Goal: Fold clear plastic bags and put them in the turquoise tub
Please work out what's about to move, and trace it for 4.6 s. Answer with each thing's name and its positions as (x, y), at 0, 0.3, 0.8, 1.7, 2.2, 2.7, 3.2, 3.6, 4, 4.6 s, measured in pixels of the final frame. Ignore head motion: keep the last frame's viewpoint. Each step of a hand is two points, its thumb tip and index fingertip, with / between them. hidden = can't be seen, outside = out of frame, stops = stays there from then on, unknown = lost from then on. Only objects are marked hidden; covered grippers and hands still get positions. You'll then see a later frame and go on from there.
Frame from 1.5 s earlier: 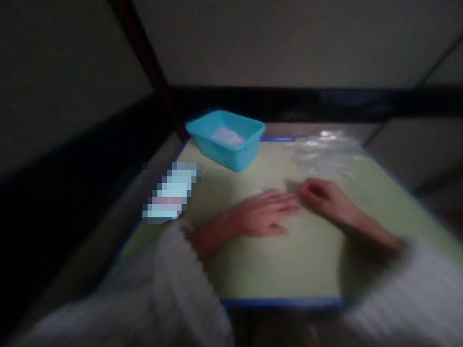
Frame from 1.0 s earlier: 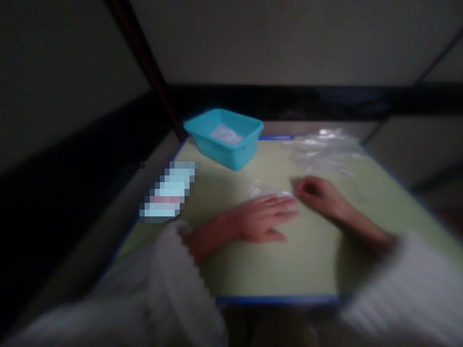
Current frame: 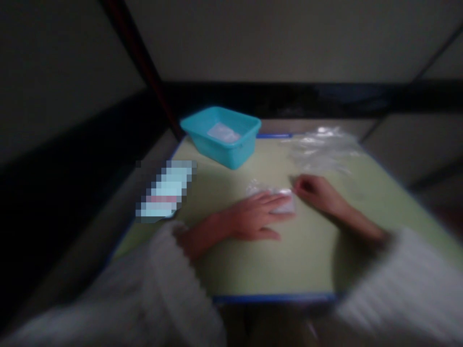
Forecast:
clear plastic bag: (275, 199) (274, 197) (274, 200) (267, 198) (270, 200) (268, 201) (265, 207) stops
left hand: (280, 242)/(295, 216) (282, 235)/(293, 212) (283, 218)/(278, 191) (261, 209)/(256, 185) (250, 220)/(253, 183) (237, 204)/(250, 176) (227, 185)/(239, 171) (256, 218)/(260, 219) (267, 248)/(282, 224) (266, 259)/(287, 222)
right hand: (295, 190)/(298, 193) (296, 187)/(299, 193) (278, 215)/(275, 189) (279, 216)/(275, 188) (297, 191)/(289, 187) (299, 194)/(297, 191) (289, 214)/(290, 219) (292, 227)/(292, 229) (294, 227)/(299, 234) (301, 231)/(303, 241)

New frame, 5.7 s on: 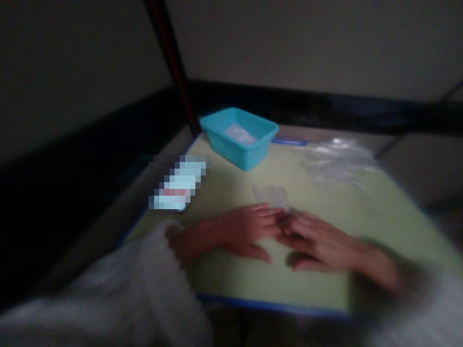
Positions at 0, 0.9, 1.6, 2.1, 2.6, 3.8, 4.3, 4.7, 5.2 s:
left hand: (272, 266)/(293, 235) (273, 265)/(292, 232) (272, 264)/(293, 234) (272, 264)/(295, 231) (269, 265)/(294, 240) (272, 239)/(267, 228) (269, 220)/(262, 227) (266, 205)/(265, 209) (263, 202)/(259, 192)
right hand: (293, 273)/(274, 241) (292, 271)/(271, 250) (292, 272)/(273, 246) (305, 237)/(299, 237) (301, 234)/(301, 239) (299, 229)/(294, 230) (292, 219)/(293, 222) (284, 201)/(293, 202) (290, 191)/(296, 187)

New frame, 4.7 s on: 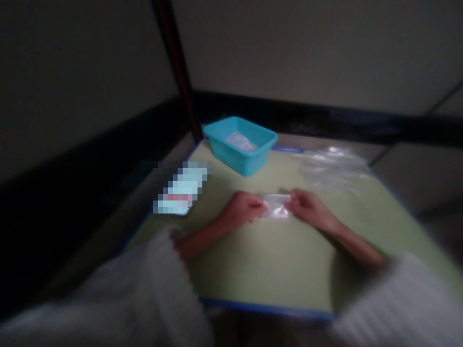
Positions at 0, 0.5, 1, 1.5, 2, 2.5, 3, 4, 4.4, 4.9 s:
left hand: (266, 210)/(265, 214) (262, 207)/(259, 197) (263, 207)/(259, 196) (262, 205)/(259, 196) (271, 229)/(276, 202) (270, 233)/(272, 205) (267, 232)/(272, 205) (266, 218)/(271, 203) (267, 222)/(273, 204) (271, 208)/(269, 216)
right hand: (283, 207)/(292, 208) (289, 196)/(294, 192) (266, 235)/(265, 206) (266, 236)/(268, 206) (269, 235)/(269, 200) (270, 236)/(269, 200) (277, 230)/(271, 205) (283, 221)/(279, 217) (285, 215)/(279, 216) (294, 198)/(294, 193)

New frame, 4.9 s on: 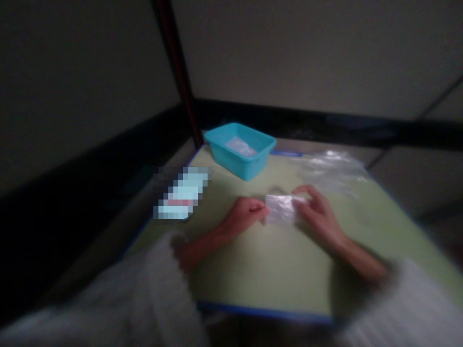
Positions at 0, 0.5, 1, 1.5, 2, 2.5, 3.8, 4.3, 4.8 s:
clear plastic bag: (280, 209) (279, 209) (279, 209) (280, 210) (278, 224) (276, 213) (273, 211) stops
left hand: (270, 212)/(268, 220) (271, 211)/(271, 216) (271, 210)/(269, 216) (273, 212)/(274, 213) (279, 215)/(277, 221) (274, 204)/(272, 214) stops
right hand: (293, 201)/(293, 196) (284, 211)/(279, 202) (291, 201)/(285, 184) (291, 201)/(285, 184) (285, 208)/(275, 188) (288, 201)/(287, 198) (287, 209)/(290, 213) (288, 211)/(290, 213) (284, 215)/(286, 218)

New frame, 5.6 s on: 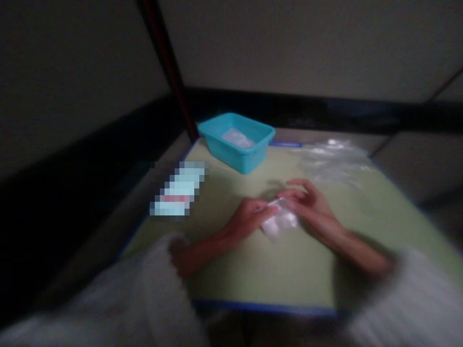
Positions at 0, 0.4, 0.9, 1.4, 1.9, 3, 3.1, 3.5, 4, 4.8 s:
clear plastic bag: (279, 219) (283, 226) (275, 211) (272, 204) (267, 194) (272, 194) (272, 193) (271, 196) stops
left hand: (281, 209)/(275, 222) (284, 215)/(276, 231) (277, 204)/(275, 214) (271, 196)/(272, 202) (264, 189)/(266, 194) (267, 190)/(272, 189) (267, 191)/(273, 189) (264, 190)/(270, 190) (268, 192)/(273, 191) (264, 187)/(271, 187)
right hand: (284, 206)/(290, 187) (281, 208)/(292, 186) (282, 211)/(288, 195) (284, 204)/(296, 205) (270, 217)/(268, 193) (273, 210)/(273, 194) (275, 209)/(274, 193) (277, 207)/(273, 197) (274, 211)/(269, 198) (277, 210)/(275, 188)

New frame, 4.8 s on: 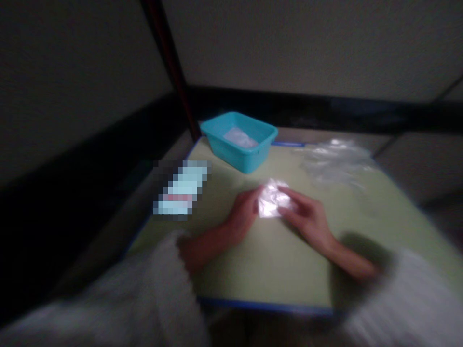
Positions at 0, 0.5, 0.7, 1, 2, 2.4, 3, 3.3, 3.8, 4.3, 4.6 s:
clear plastic bag: (274, 199) (273, 199) (272, 199) (276, 193) (301, 147) (294, 152) (291, 155) (289, 158) (283, 160) (282, 168) (283, 174)
turquoise plastic tub: (240, 142) (240, 142) (238, 141) (239, 142) (287, 167) (291, 174) (296, 181) (298, 183) (299, 184) (305, 196) (307, 200)
left hand: (267, 187)/(273, 187) (233, 158)/(232, 163) (231, 147)/(228, 157) (235, 145)/(229, 150) (250, 177)/(252, 175) (257, 182)/(258, 179) (260, 186)/(260, 185) (259, 186)/(259, 186) (261, 187)/(261, 187) (263, 191)/(264, 193) (264, 194)/(265, 195)
right hand: (279, 210)/(277, 189) (279, 209)/(278, 191) (279, 209)/(277, 190) (281, 201)/(279, 186) (314, 143)/(309, 133) (305, 149)/(298, 146) (304, 153)/(306, 125) (304, 156)/(298, 146) (302, 163)/(289, 167) (302, 174)/(289, 175) (305, 182)/(289, 182)

